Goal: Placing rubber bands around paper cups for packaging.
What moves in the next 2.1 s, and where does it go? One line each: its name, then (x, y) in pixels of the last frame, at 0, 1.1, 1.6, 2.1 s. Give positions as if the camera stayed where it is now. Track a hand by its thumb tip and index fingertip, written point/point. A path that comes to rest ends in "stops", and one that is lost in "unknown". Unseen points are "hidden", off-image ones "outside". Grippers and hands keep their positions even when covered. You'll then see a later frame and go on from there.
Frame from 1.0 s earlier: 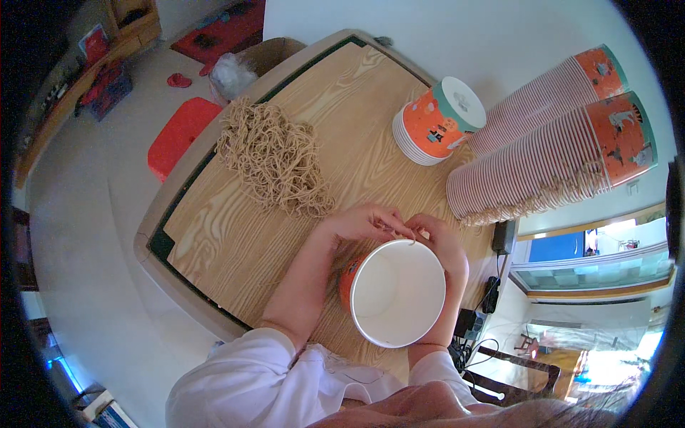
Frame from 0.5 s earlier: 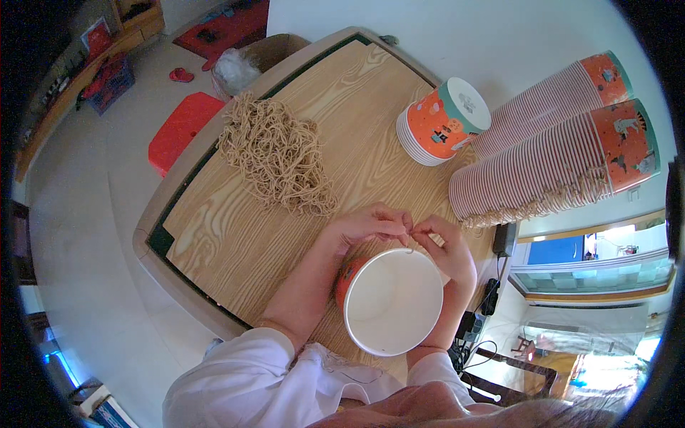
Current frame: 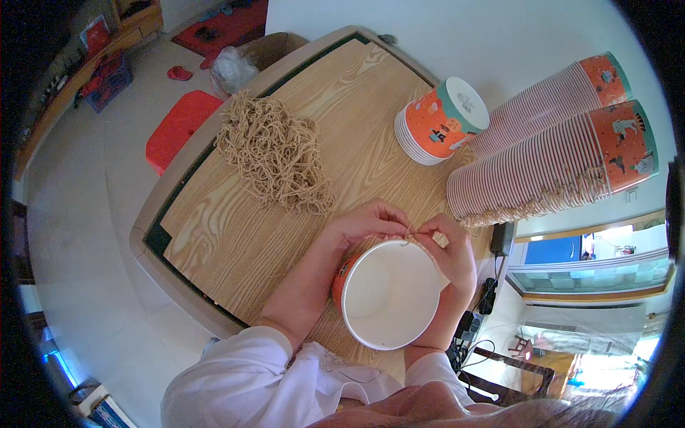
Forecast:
short tan cord: (408, 235) (395, 235) stops
left hand: (403, 231)/(409, 232) (400, 225)/(402, 222) (398, 223)/(404, 217) (397, 231)/(397, 227)
right hand: (417, 238)/(422, 232) (418, 243)/(408, 240) stops

